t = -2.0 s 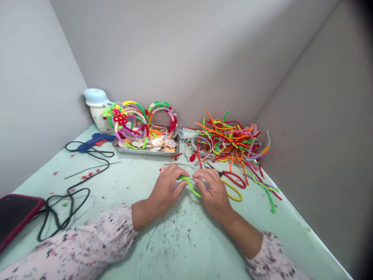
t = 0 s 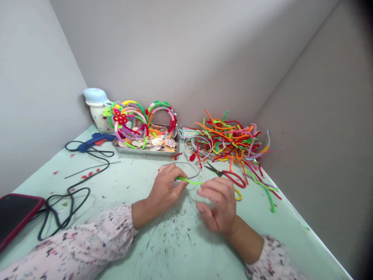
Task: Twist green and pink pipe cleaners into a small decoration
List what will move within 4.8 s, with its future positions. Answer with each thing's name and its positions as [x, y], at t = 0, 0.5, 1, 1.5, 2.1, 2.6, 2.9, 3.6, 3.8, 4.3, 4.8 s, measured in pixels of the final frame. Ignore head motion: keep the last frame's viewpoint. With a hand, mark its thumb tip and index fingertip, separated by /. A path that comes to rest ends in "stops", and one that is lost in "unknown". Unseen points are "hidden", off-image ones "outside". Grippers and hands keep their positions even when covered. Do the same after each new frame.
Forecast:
light green pipe cleaner: [194, 183] [200, 177] [199, 179] [197, 177] [196, 176] [195, 176] [194, 176] [192, 179] [192, 178] [190, 174] [189, 175]
right hand: [200, 203]/[197, 192] [193, 185]/[191, 179] [195, 182]/[191, 181] [195, 182]/[192, 182] [194, 182]/[193, 186] [195, 182]/[194, 185] [195, 182]/[194, 186] [195, 183]/[193, 187] [195, 181]/[195, 186] [194, 183]/[192, 180] [194, 182]/[190, 180]

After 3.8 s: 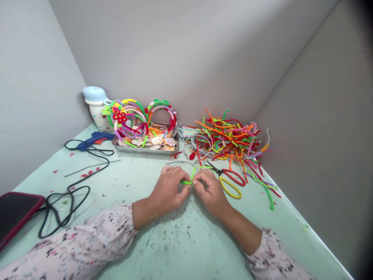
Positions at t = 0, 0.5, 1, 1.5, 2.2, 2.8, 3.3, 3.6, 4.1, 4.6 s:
left hand: [188, 186]/[189, 184] [187, 181]/[186, 181] [186, 180]/[188, 181] [188, 180]/[189, 181] [189, 181]/[189, 183] [189, 183]/[190, 183] [189, 183]/[190, 183] [188, 178]/[190, 179] [183, 174]/[185, 176] [181, 172]/[183, 174]
right hand: [195, 180]/[195, 185] [194, 181]/[192, 179] [194, 180]/[190, 178] [194, 181]/[192, 180] [195, 180]/[192, 182] [196, 180]/[191, 184] [196, 179]/[192, 185] [198, 179]/[195, 173] [200, 177]/[197, 173] [199, 178]/[193, 177]

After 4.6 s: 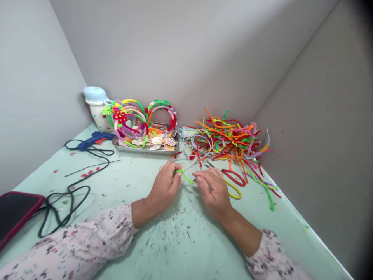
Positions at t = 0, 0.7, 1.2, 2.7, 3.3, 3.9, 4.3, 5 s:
light green pipe cleaner: [186, 177] [188, 183] [189, 185] [192, 183] [193, 177] [196, 170] stops
left hand: [180, 172]/[183, 174] [182, 180]/[189, 175] [185, 180]/[191, 177] [184, 179]/[188, 179] [187, 179]/[186, 179] [185, 177]/[185, 178] [186, 180]/[184, 182] [187, 180]/[186, 179]
right hand: [199, 178]/[192, 177] [197, 177]/[193, 172] [197, 178]/[192, 173] [192, 185]/[189, 175] [195, 180]/[193, 175] stops

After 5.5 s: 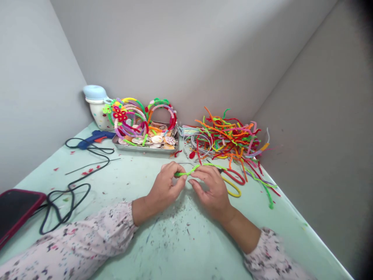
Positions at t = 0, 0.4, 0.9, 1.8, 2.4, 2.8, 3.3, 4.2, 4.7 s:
light green pipe cleaner: [195, 168] [194, 168] [192, 165] [192, 170] [189, 177] [189, 177] [188, 177] [191, 180] [192, 183]

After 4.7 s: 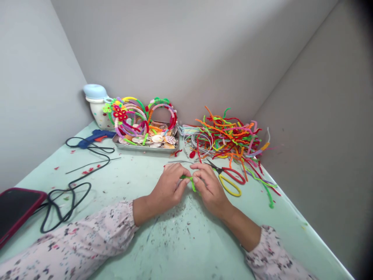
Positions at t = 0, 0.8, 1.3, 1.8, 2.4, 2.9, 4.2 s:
light green pipe cleaner: [192, 183] [193, 185] [188, 173] [204, 187] [206, 197] [209, 191] [209, 192]
left hand: [189, 179]/[191, 180] [189, 180]/[191, 181] [180, 167]/[183, 166] [184, 174]/[188, 174] [187, 175]/[189, 179] stops
right hand: [195, 178]/[192, 182] [196, 177]/[193, 185] [185, 196]/[181, 196] [196, 180]/[193, 177] [196, 179]/[192, 179] [197, 180]/[192, 179] [197, 182]/[192, 183]

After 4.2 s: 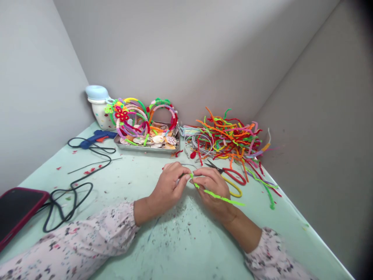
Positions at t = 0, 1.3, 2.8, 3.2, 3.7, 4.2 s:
light green pipe cleaner: [210, 193] [210, 186] [200, 165] [201, 165] [199, 165] [197, 165]

